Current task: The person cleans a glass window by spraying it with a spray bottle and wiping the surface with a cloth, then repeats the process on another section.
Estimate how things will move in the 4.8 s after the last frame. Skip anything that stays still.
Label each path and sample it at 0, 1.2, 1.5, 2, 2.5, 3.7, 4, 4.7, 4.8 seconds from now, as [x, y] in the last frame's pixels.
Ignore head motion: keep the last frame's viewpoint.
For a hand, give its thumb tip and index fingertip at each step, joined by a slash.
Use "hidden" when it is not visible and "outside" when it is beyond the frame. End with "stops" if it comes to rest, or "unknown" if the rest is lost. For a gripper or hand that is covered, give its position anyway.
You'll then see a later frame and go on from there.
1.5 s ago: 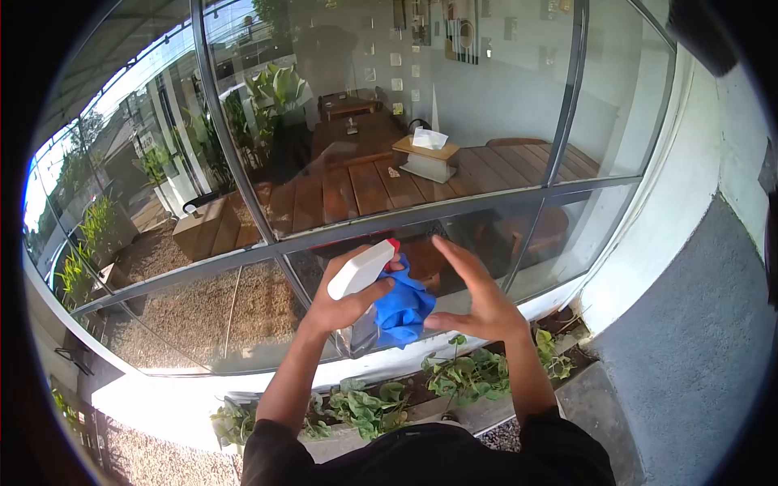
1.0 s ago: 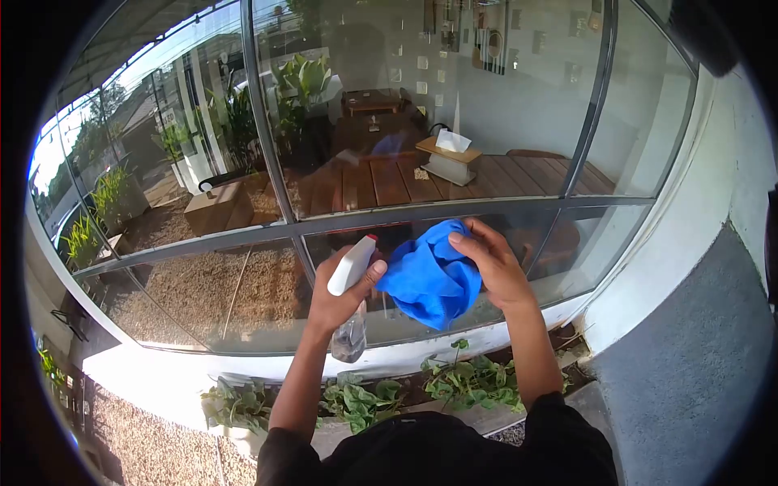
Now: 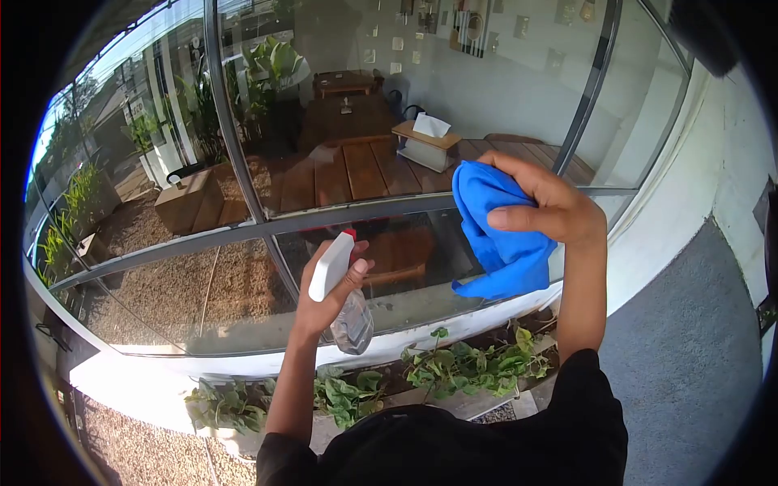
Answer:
clear spray bottle with white head: [340, 289] [333, 297] [316, 311] [304, 303] [376, 312] [423, 302] [443, 323] [431, 204] [454, 164]
blue cleaning cloth: [502, 233] [390, 325] [409, 320] [426, 301] [482, 293] [449, 299] [436, 272] [505, 228] [507, 233]
left hand: [366, 263]/[357, 242] [352, 317]/[361, 281] [330, 306]/[325, 278] [317, 290]/[312, 272] [396, 309]/[392, 274] [433, 311]/[439, 277] [458, 332]/[464, 291] [468, 189]/[452, 157] [489, 152]/[468, 114]
right hand: [496, 205]/[474, 163] [457, 305]/[436, 299] [480, 301]/[486, 274] [501, 269]/[503, 269] [487, 235]/[482, 223] [445, 300]/[431, 293] [474, 278]/[453, 261] [547, 227]/[529, 196] [549, 229]/[529, 198]

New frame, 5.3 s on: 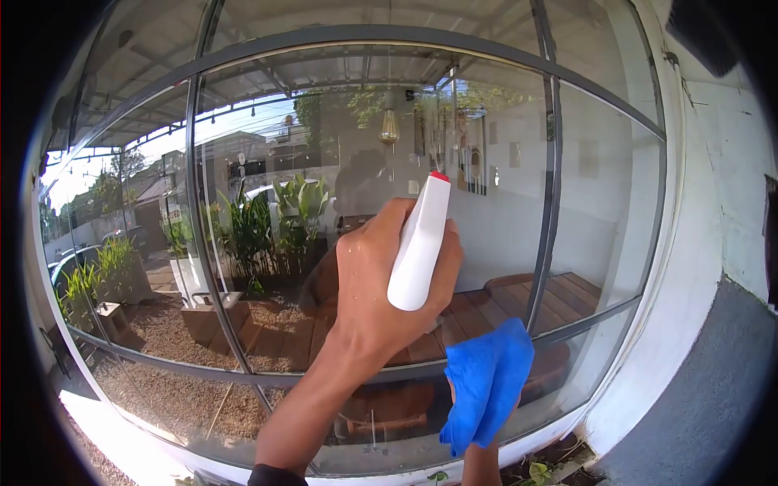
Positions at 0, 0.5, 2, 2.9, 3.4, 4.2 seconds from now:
clear spray bottle with white head: [418, 249] [314, 229] [254, 423] [308, 424] [318, 432] [276, 467]
blue cleaning cloth: [486, 380] [527, 310] [258, 90] [365, 64] [573, 116] [236, 120]
left hand: [444, 235]/[428, 222] [348, 187]/[340, 189] [266, 435]/[268, 422] [317, 437]/[316, 421] [329, 439]/[328, 427] [288, 468]/[284, 452]
right hand: [519, 374]/[502, 346] [577, 306]/[556, 276] [203, 105]/[219, 82] [354, 66]/[351, 42] [563, 88]/[573, 78] [168, 121]/[179, 97]

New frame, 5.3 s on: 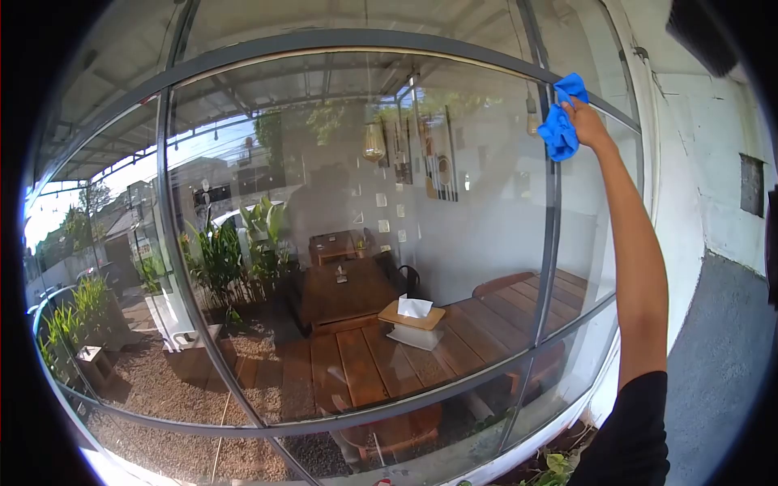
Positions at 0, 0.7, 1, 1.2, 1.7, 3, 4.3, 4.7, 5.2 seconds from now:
blue cleaning cloth: [560, 119] [426, 105] [185, 225] [217, 217] [466, 168] [204, 288] [496, 217] [228, 339] [325, 313]
left hand: outside/[382, 483] outside outside outside outside outside outside outside outside
right hand: [561, 100]/[563, 93] [381, 115]/[391, 87] [167, 244]/[160, 210] [199, 244]/[178, 212] [457, 185]/[457, 155] [196, 318]/[175, 284] [457, 231]/[468, 199] [219, 367]/[208, 334] [342, 349]/[319, 320]

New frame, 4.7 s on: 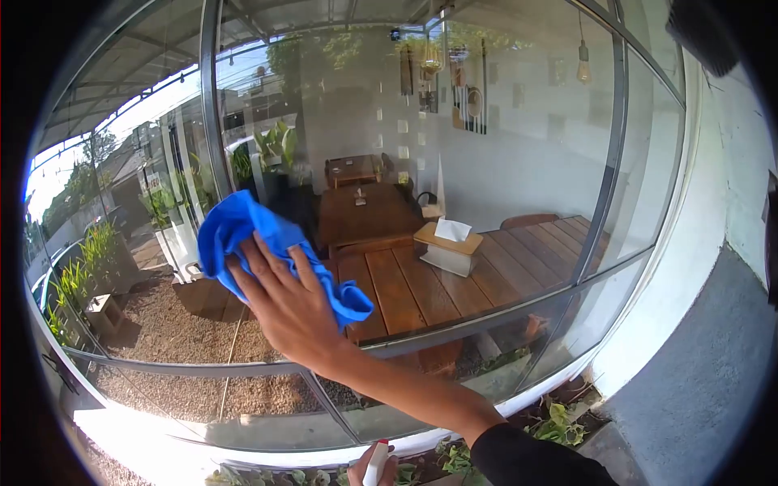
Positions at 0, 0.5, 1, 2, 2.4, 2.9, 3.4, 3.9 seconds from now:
clear spray bottle with white head: [376, 464] [384, 465] [419, 461] [375, 480] [404, 471] [429, 461] [413, 466] [360, 481]
blue cleaning cloth: [274, 253] [404, 217] [605, 222] [292, 327] [476, 311] [607, 281] [547, 292] [309, 353]
left hand: [391, 460]/[386, 449] [398, 459]/[392, 446] [434, 451]/[427, 437] [390, 466]/[382, 452] [419, 458]/[412, 444] [446, 449]/[439, 435] [430, 454]/[422, 442] [374, 468]/[365, 454]
right hand: [259, 290]/[248, 247] [415, 262]/[399, 224] [594, 226]/[603, 205] [289, 353]/[265, 329] [486, 324]/[483, 307] [601, 282]/[617, 271] [530, 303]/[536, 288] [304, 380]/[298, 361]

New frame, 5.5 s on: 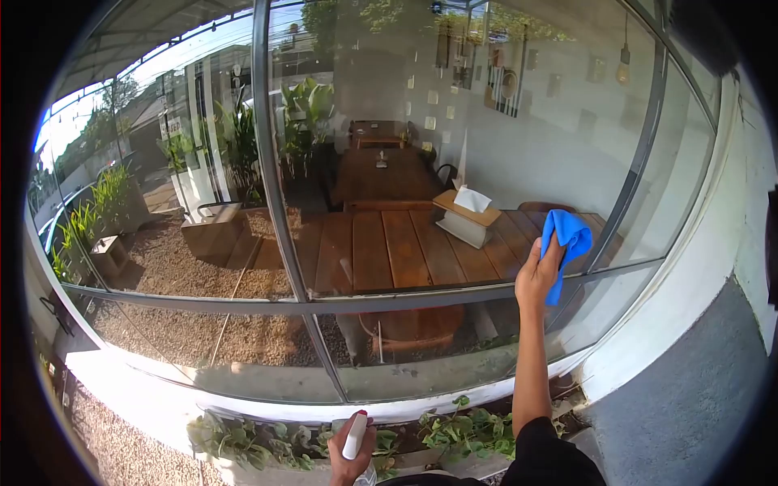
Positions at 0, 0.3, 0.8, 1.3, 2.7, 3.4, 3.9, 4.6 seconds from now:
clear spray bottle with white head: [356, 442] [329, 440] [311, 406] [314, 400] hidden [330, 415] [365, 424] [375, 417]
blue cleaning cloth: [565, 243] [438, 220] [327, 193] outside hidden outside [433, 130] [464, 219]
left hand: [371, 431]/[362, 415] [344, 430]/[337, 414] [320, 420]/[314, 408] [320, 414]/[318, 404] unknown
right hand: [537, 240]/[554, 222] [400, 241]/[406, 214] [336, 213]/[299, 199] outside unknown

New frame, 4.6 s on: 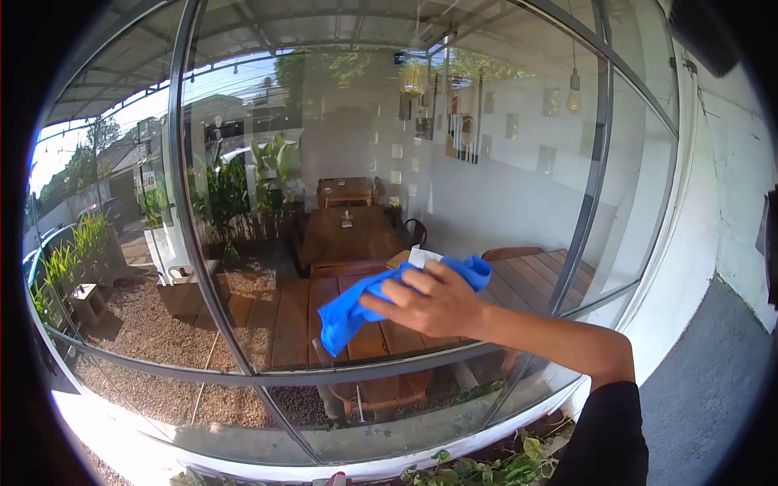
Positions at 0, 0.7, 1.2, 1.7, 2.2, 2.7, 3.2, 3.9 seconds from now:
clear spray bottle with white head: [338, 480] [353, 476] [377, 478] [375, 472] [365, 470] [385, 485] [411, 479] [413, 459]
blue cleaning cloth: [383, 298] [495, 32] [459, 327] [465, 310] [496, 15] [509, 90] [491, 353] hidden
left hand: outside/[343, 476] [367, 481]/[356, 469] [391, 477]/[379, 466] [389, 475]/[379, 466] [380, 476]/[370, 467] [402, 479]/[388, 467] [425, 475]/[415, 462] [425, 467]/[415, 455]
right hand: [394, 303]/[368, 295] [480, 16]/outside [473, 327]/[457, 313] [479, 306]/[462, 302] [528, 48]/[530, 14] [533, 114]/[533, 83] [508, 346]/[501, 340] [588, 69]/[591, 51]

